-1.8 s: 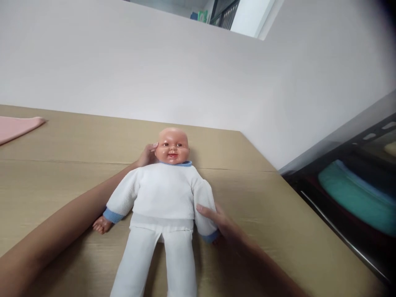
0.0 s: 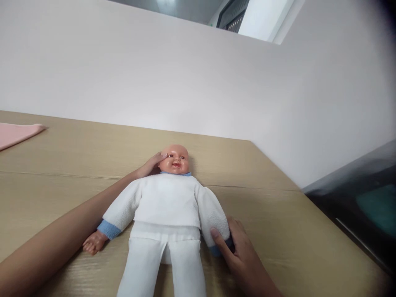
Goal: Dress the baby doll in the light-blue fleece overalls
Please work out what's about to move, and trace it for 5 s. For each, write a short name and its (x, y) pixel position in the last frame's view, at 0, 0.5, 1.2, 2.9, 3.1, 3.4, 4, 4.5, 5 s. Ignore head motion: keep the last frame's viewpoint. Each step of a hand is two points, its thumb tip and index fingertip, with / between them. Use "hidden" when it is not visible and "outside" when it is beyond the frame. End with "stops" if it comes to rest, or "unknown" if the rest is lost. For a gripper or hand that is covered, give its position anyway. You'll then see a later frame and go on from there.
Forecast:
baby doll in white outfit: (167, 216) (167, 216) (167, 216) (160, 233) stops
left hand: (170, 153)/(177, 156) (170, 153)/(178, 158) (170, 153)/(180, 159) outside outside unknown

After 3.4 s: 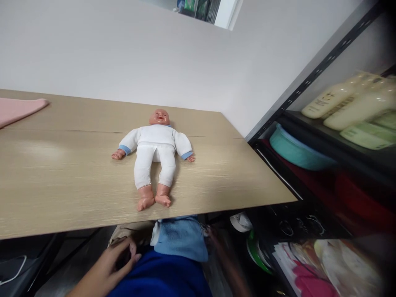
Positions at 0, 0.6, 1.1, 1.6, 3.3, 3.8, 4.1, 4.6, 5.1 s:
light-blue fleece overalls: (181, 240) (171, 257) (168, 206) (156, 200) (154, 205) (158, 209) (160, 211) (159, 207) (160, 189)
left hand: (140, 254)/(135, 261) (171, 239)/(186, 201) (159, 191)/(153, 173) (145, 191)/(146, 176) (133, 204)/(140, 202) (141, 197)/(139, 194) (141, 199)/(139, 193) (135, 191)/(137, 176) (137, 181)/(140, 174)
right hand: (207, 227)/(203, 236) (196, 274)/(190, 236) (184, 167)/(183, 156) (161, 166)/(153, 161) (144, 215)/(137, 183) (152, 194)/(143, 183) unknown

